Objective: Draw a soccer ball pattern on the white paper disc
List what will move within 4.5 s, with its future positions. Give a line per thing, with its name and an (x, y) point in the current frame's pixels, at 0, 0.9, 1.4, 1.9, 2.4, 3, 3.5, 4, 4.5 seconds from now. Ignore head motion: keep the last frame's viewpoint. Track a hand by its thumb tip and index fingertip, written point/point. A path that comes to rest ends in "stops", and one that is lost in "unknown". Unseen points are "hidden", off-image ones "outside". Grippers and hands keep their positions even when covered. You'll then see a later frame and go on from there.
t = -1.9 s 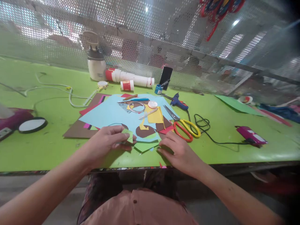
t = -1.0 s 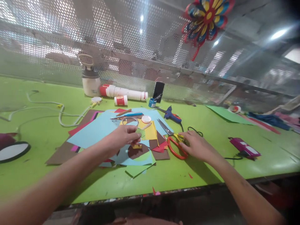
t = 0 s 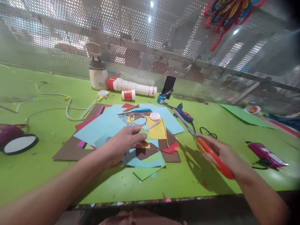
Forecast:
scissors with red and yellow handles: (198, 139) (171, 147) (173, 148) (173, 150) (171, 152) stops
small green paper piece with drawn circle: (144, 134) (140, 127) stops
left hand: (153, 136)/(147, 140) (145, 127)/(149, 129) (149, 130)/(147, 136) (149, 129)/(145, 136) (149, 132)/(145, 137) (149, 130)/(145, 137) (149, 130)/(143, 136) (149, 129)/(143, 134) (148, 132)/(138, 135)
right hand: (200, 152)/(192, 138) (184, 163)/(165, 150) (182, 169)/(165, 151) (179, 170)/(167, 153) (185, 170)/(168, 156) (182, 169)/(166, 152) (180, 170)/(166, 153) (178, 169)/(165, 153) (177, 169)/(165, 151)

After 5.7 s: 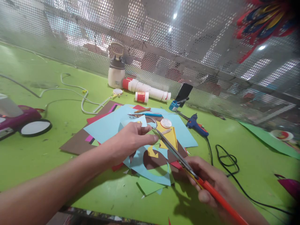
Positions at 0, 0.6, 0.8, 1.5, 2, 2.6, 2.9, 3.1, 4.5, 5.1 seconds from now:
scissors with red and yellow handles: (194, 176) (194, 176) (194, 177) (195, 177) (195, 177) (195, 177) (195, 177) (195, 177) (192, 174) (189, 167)
small green paper piece with drawn circle: (154, 133) (154, 133) (154, 133) (154, 134) (154, 134) (154, 134) (154, 134) (154, 134) (153, 129) (148, 120)
left hand: (160, 138)/(152, 143) (160, 139)/(154, 143) (161, 139)/(154, 141) (162, 139)/(155, 142) (161, 139)/(155, 142) (162, 139)/(156, 144) (161, 138)/(156, 144) (162, 139)/(155, 142) (163, 134)/(161, 136) (156, 122)/(159, 127)
right hand: (191, 189)/(177, 168) (191, 188)/(180, 171) (194, 190)/(180, 173) (193, 189)/(179, 172) (202, 191)/(179, 169) (203, 194)/(178, 168) (202, 194)/(178, 169) (203, 193)/(178, 169) (201, 189)/(176, 169) (198, 189)/(172, 158)

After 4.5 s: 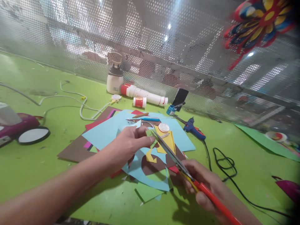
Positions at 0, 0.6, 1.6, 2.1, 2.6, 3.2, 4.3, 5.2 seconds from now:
scissors with red and yellow handles: (189, 178) (186, 171) (183, 175) stops
small green paper piece with drawn circle: (151, 134) (145, 125) (145, 127) stops
left hand: (160, 139)/(159, 141) (153, 127)/(156, 132) (155, 130)/(157, 134) (156, 130)/(155, 136) (155, 130)/(156, 134) (155, 131)/(155, 135) (154, 131)/(155, 136) (154, 131)/(158, 134)
right hand: (198, 192)/(174, 174) (195, 193)/(170, 162) (184, 193)/(165, 166) (186, 196)/(165, 167) (180, 196)/(165, 167) (185, 196)/(166, 168) (182, 191)/(167, 168) (191, 201)/(166, 169)

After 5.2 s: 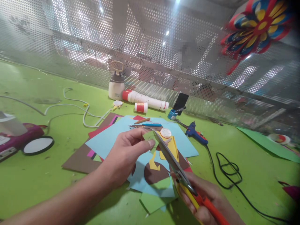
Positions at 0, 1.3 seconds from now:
left hand: (159, 141)/(163, 144) (155, 137)/(150, 144)
right hand: (198, 212)/(171, 177) (192, 203)/(170, 176)

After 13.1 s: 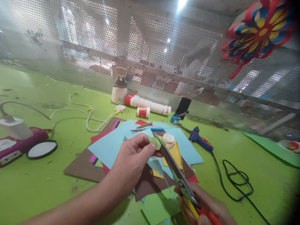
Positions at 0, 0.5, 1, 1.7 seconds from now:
small green paper piece with drawn circle: (155, 143) (155, 142) (158, 146) (172, 181)
left hand: (161, 142)/(158, 151) (160, 141)/(155, 150) (163, 145)/(160, 153) (179, 185)/(172, 189)

